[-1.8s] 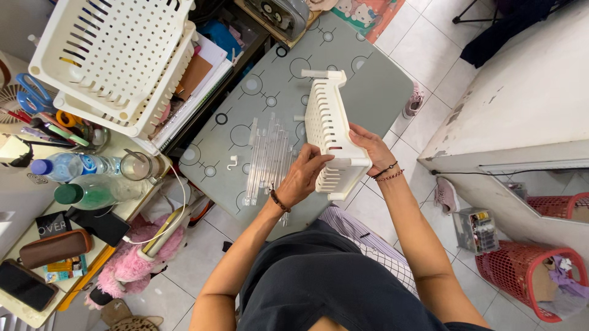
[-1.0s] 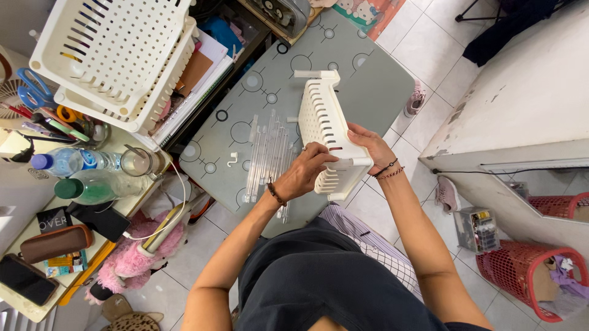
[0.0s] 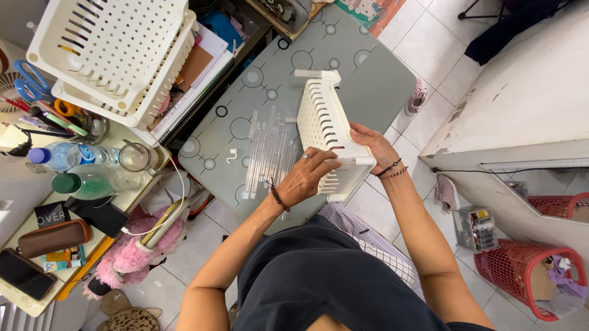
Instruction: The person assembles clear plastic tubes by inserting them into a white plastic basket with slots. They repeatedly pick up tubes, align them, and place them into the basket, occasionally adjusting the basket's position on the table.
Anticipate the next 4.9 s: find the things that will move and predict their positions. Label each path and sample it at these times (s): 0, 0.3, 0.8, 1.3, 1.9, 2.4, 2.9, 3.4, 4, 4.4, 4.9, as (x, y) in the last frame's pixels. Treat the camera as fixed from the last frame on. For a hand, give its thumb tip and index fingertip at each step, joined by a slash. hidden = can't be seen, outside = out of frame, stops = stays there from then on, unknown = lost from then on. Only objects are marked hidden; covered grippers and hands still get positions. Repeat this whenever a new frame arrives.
white slotted plastic basket: (329, 135) (330, 135) (325, 137) (333, 135) (331, 146) (329, 148) (354, 143) (340, 126) stops
short clear plastic tube: (344, 162) (344, 163) (346, 166) (346, 174) (353, 204) (355, 204) (359, 123) (324, 81) (333, 76) stops
short clear plastic tube: (253, 124) (253, 124) (253, 124) (253, 124) (253, 124) (253, 124) (253, 124) (253, 124) (253, 124) (248, 117) (314, 158)
left hand: (323, 173)/(338, 161) (324, 176)/(339, 162) (326, 178)/(343, 163) (345, 189)/(346, 156) (343, 197)/(361, 159) (354, 187)/(369, 159) (354, 189)/(336, 131) (342, 132)/(318, 103) (247, 122)/(246, 120) (246, 124)/(243, 123) (297, 162)/(300, 160)
right hand: (353, 132)/(342, 123) (352, 132)/(341, 124) (350, 137)/(340, 128) (355, 142)/(345, 130) (366, 168)/(354, 154) (364, 164)/(352, 153) (385, 99)/(367, 107) (360, 107)/(347, 100) (348, 119)/(349, 106) stops

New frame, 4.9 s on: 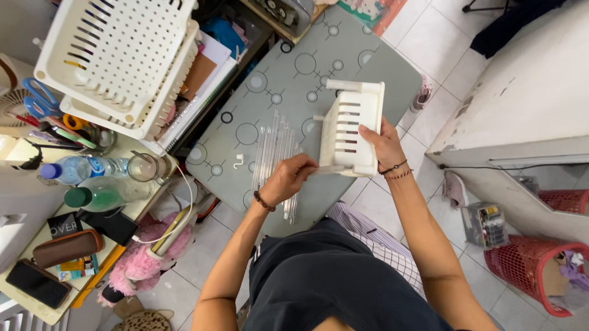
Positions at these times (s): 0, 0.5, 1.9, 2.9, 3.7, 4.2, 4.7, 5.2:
white slotted plastic basket: (352, 130) (353, 133) (348, 135) (343, 137) (346, 136) (362, 97) (352, 101) (358, 104)
short clear plastic tube: (342, 85) (343, 89) (335, 93) (323, 99) (323, 96) hidden hidden hidden
short clear plastic tube: (329, 169) (344, 179) (330, 179) (335, 179) (332, 178) hidden hidden hidden
left hand: (310, 171)/(312, 169) (321, 171)/(325, 170) (322, 152)/(329, 163) (319, 140)/(320, 136) (315, 141)/(325, 132) (290, 179)/(294, 175) (290, 192)/(294, 188) (289, 199)/(292, 195)
right hand: (361, 129)/(359, 117) (361, 132)/(360, 117) (364, 136)/(355, 124) (362, 134)/(342, 140) (347, 149)/(345, 137) (337, 147)/(340, 141) (324, 156)/(329, 144) (370, 130)/(383, 121)

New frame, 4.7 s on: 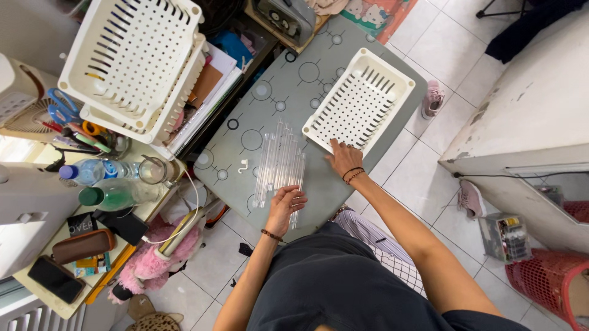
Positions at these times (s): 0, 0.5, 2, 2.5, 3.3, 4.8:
white slotted plastic basket: (360, 104) (366, 107) (339, 102) (339, 102) (339, 102) (361, 114)
long clear plastic tube: hidden hidden hidden (271, 174) (364, 145) (445, 92)
left hand: (293, 191)/(298, 187) (293, 197)/(296, 194) (252, 193)/(247, 189) (251, 196)/(245, 187) (293, 132)/(289, 124) (336, 169)/(331, 168)
right hand: (329, 157)/(335, 146) (376, 133)/(390, 124) (287, 157)/(286, 156) (275, 199)/(274, 198) (363, 157)/(368, 156) (422, 103)/(424, 115)

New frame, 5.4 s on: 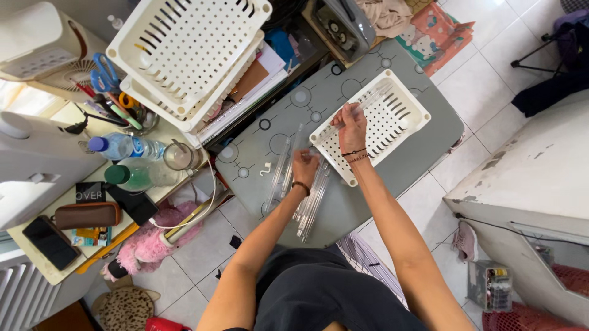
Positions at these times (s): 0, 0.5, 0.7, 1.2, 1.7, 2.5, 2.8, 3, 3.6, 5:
long clear plastic tube: (363, 102) (336, 106) (329, 111) (332, 108) (346, 112) (351, 141) (336, 139) (316, 144) (345, 112) (333, 114)
left hand: (319, 155)/(311, 151) (318, 140)/(312, 130) (320, 138)/(314, 133) (321, 141)/(314, 135) (300, 150)/(315, 147) (319, 183)/(319, 173) (309, 177)/(309, 171) (309, 153)/(305, 152) (301, 138)/(304, 127) (324, 161)/(312, 148)
right hand: (347, 106)/(346, 111) (330, 102)/(332, 107) (321, 112)/(323, 113) (322, 108)/(324, 106) (357, 88)/(353, 95) (351, 119)/(349, 121) (346, 129)/(358, 108) (321, 142)/(324, 122) (328, 120)/(335, 120) (319, 133)/(327, 132)

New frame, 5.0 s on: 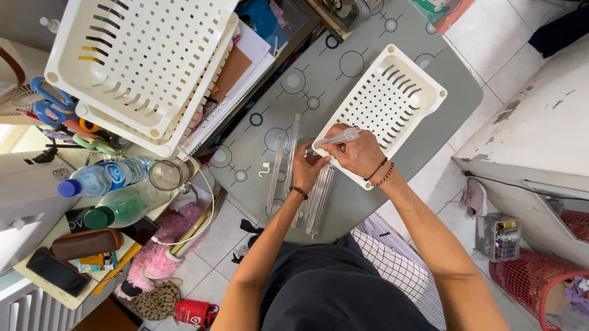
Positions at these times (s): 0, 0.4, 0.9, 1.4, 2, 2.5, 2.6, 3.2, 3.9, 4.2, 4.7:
white slotted plastic basket: (382, 112) (386, 118) (388, 125) (396, 133) stops
long clear plastic tube: (338, 138) (337, 154) (331, 150) (342, 167) (349, 167) (350, 166) (352, 166) (348, 168) (340, 151) stops
left hand: (328, 158)/(313, 141) (321, 153)/(316, 143) (318, 155)/(316, 146) (340, 163)/(338, 151) (349, 155)/(344, 154) (349, 156)/(344, 157) (350, 157)/(345, 157) (343, 155)/(339, 156) (302, 186)/(298, 181) (303, 188)/(296, 174) (318, 199)/(305, 185)
right hand: (321, 146)/(330, 141) (324, 155)/(333, 150) (326, 181)/(336, 141) (329, 154)/(340, 166) (334, 152)/(346, 163) (334, 156)/(348, 165) (334, 157)/(346, 164) (332, 157)/(347, 164) (404, 162)/(409, 145) (365, 167)/(369, 168) (327, 182)/(321, 167)

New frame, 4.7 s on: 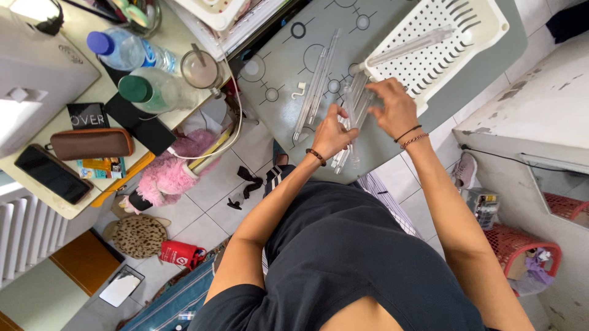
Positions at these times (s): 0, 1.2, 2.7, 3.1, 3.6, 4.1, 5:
long clear plastic tube: (348, 115) (441, 92) (424, 104) (421, 110) (424, 115) (430, 115) (429, 95)
left hand: (356, 131)/(343, 117) (464, 96)/(468, 80) (445, 115)/(456, 101) (420, 120)/(428, 108) (404, 123)/(399, 117) (410, 131)/(404, 122) (412, 109)/(417, 99)
right hand: (372, 109)/(370, 91) (413, 102)/(417, 98) (403, 111)/(411, 99) (451, 118)/(467, 98) (461, 91)/(445, 115) (468, 97)/(445, 117) (463, 76)/(442, 93)

